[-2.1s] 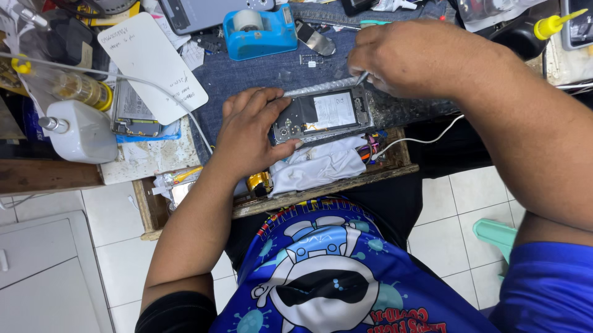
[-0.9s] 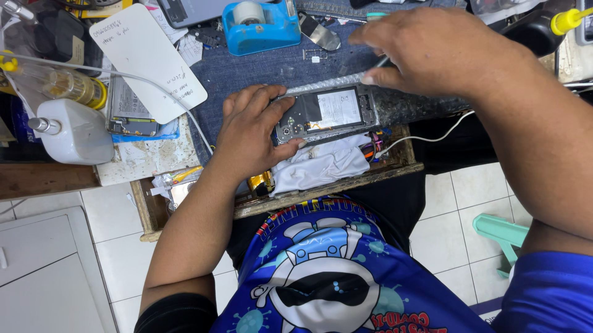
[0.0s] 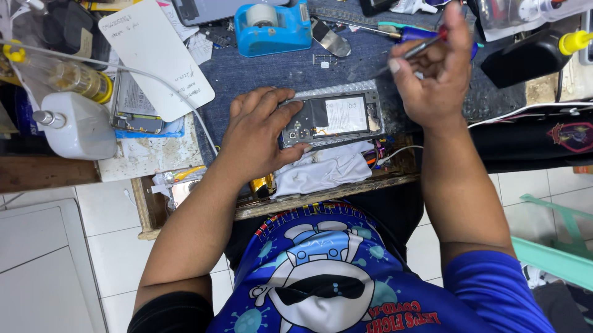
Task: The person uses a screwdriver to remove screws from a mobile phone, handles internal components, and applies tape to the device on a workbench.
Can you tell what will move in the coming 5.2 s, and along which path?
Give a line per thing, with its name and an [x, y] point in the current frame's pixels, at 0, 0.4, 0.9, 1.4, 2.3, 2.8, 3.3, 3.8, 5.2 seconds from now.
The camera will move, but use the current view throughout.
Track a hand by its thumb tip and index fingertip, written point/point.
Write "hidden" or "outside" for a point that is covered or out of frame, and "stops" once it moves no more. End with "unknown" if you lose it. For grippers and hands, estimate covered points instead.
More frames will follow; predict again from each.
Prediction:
precision screwdriver with red cap: [414, 51] [398, 40] [396, 42] [425, 58] [426, 71] [379, 94] [404, 67] [386, 69] hidden
left hand: [305, 152]/[299, 105] [305, 152]/[300, 106] [305, 153]/[300, 107] [305, 152]/[299, 106] [306, 153]/[298, 107] [303, 152]/[297, 106] [302, 151]/[295, 107] [372, 101]/[360, 69] [381, 93]/[382, 80]
right hand: [390, 61]/[439, 17] [382, 47]/[428, 7] [380, 48]/[420, 9] [410, 64]/[472, 22] [412, 76]/[468, 37] [383, 93]/[378, 75] [384, 76]/[421, 33] [387, 73]/[390, 41] [375, 64]/[380, 46]

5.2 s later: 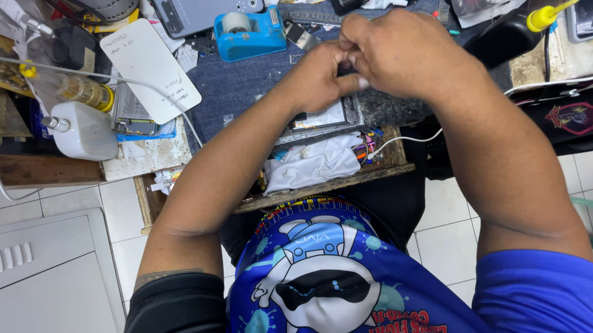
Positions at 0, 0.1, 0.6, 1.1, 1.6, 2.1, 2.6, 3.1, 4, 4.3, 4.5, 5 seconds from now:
precision screwdriver with red cap: hidden hidden [361, 58] [373, 61] [384, 32] [366, 33] [388, 47] [398, 71] [397, 75] [397, 77] [394, 78] [350, 73]
left hand: [364, 84]/[363, 71] [361, 81]/[355, 72] [352, 83]/[342, 62] [300, 140]/[287, 84] [298, 141]/[288, 86] [297, 142]/[285, 88] stops
right hand: [352, 56]/[355, 38] [353, 66]/[355, 38] [360, 68]/[357, 40] [361, 72]/[371, 35] [370, 40]/outside [354, 38]/outside [375, 50]/[415, 10] [389, 73]/[429, 34] [389, 78]/[428, 40] [389, 81]/[429, 42] [384, 83]/[421, 45] [349, 86]/[341, 47]

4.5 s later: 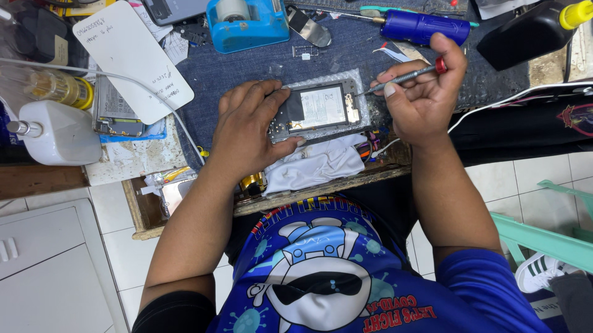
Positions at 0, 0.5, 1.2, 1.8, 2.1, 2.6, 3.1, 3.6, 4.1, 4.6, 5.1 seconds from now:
precision screwdriver with red cap: [401, 79] [355, 75] [369, 60] hidden hidden hidden hidden [363, 67] [372, 48] [359, 35] [357, 37]
left hand: [299, 145]/[285, 92] [295, 144]/[282, 91] [353, 85]/[352, 80] [367, 94]/[360, 66] [361, 96]/[361, 62] [359, 92]/[362, 84] [353, 91]/[357, 85] [350, 97]/[347, 75] [301, 147]/[290, 92] stops
right hand: [390, 84]/[432, 45] [354, 88]/[347, 47] [355, 77]/[369, 55] [351, 75]/[356, 48] [362, 85]/[352, 49] [353, 73]/[359, 50] [358, 75]/[354, 41] [354, 78]/[350, 40] [356, 54]/[390, 9] [346, 44]/[380, 2] [343, 45]/[377, 5]

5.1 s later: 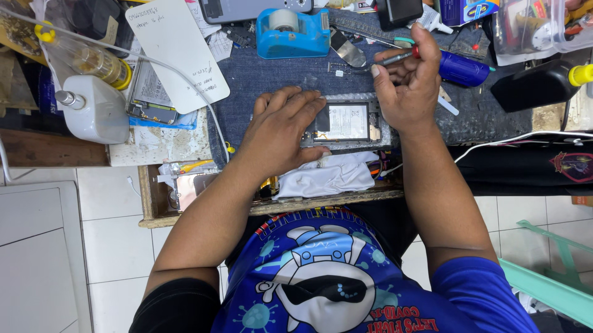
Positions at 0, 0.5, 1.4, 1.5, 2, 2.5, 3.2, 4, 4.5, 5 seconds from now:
precision screwdriver with red cap: [391, 60] [422, 86] [416, 83] [415, 83] [415, 93] [387, 86] hidden hidden hidden hidden
left hand: [325, 158]/[320, 101] [326, 155]/[324, 99] [325, 157]/[322, 102] [325, 155]/[321, 101] [324, 155]/[320, 99] [368, 116]/[366, 83] [383, 105]/[388, 95] [379, 109]/[367, 83] [383, 102]/[382, 90] [374, 107]/[378, 95]
right hand: [376, 66]/[416, 34] [413, 87]/[456, 52] [405, 84]/[447, 42] [405, 85]/[447, 43] [397, 99]/[443, 63] [371, 98]/[388, 56] [376, 86]/[383, 65] [387, 98]/[389, 82] [392, 84]/[394, 70] [381, 96]/[390, 72]

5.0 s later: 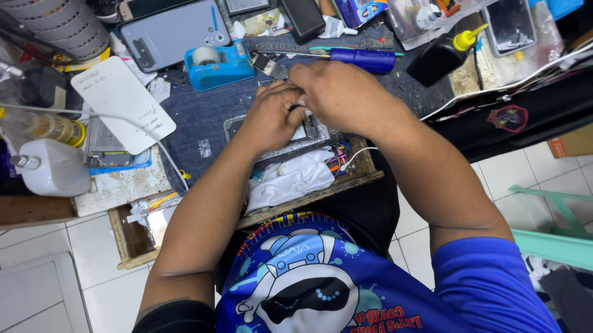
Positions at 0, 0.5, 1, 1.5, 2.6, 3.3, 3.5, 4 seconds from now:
precision screwdriver with red cap: hidden [312, 97] [299, 63] [294, 68] [341, 91] [339, 94] [324, 106] [303, 96]
left hand: [306, 115]/[307, 105] [270, 165]/[245, 111] [265, 164]/[245, 117] [268, 165]/[245, 118] [267, 160]/[244, 116] [266, 160]/[243, 119] [265, 160]/[244, 118] [300, 129]/[291, 104]
right hand: [302, 104]/[301, 83] [311, 107]/[319, 61] [293, 75]/[310, 31] [289, 79]/[302, 39] [336, 97]/[361, 56] [333, 101]/[357, 61] [321, 113]/[331, 77] [302, 110]/[297, 78]

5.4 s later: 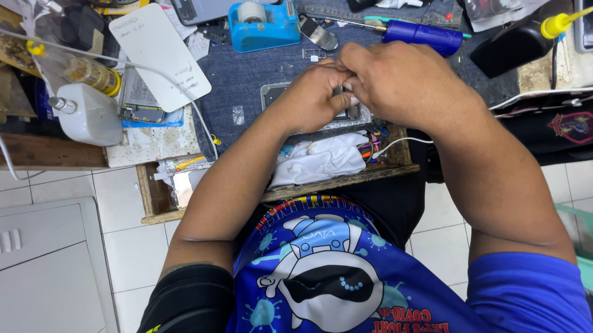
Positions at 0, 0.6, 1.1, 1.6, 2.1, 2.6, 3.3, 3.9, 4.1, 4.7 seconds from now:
precision screwdriver with red cap: hidden hidden [377, 72] [352, 36] [351, 37] [359, 43] [394, 80] [392, 83] [391, 83] [473, 88]
left hand: [359, 106]/[360, 91] [354, 103]/[359, 89] [298, 144]/[281, 90] [300, 142]/[284, 92] [301, 143]/[285, 93] [302, 143]/[286, 94] [304, 143]/[290, 95] [303, 145]/[289, 97] [303, 144]/[289, 97] [395, 137]/[408, 121]
right hand: [355, 84]/[357, 65] [350, 90]/[349, 67] [359, 85]/[396, 39] [337, 47]/[372, 3] [338, 47]/[368, 4] [344, 48]/[382, 3] [384, 82]/[416, 42] [382, 81]/[414, 42] [383, 82]/[414, 44] [463, 88]/[499, 60]

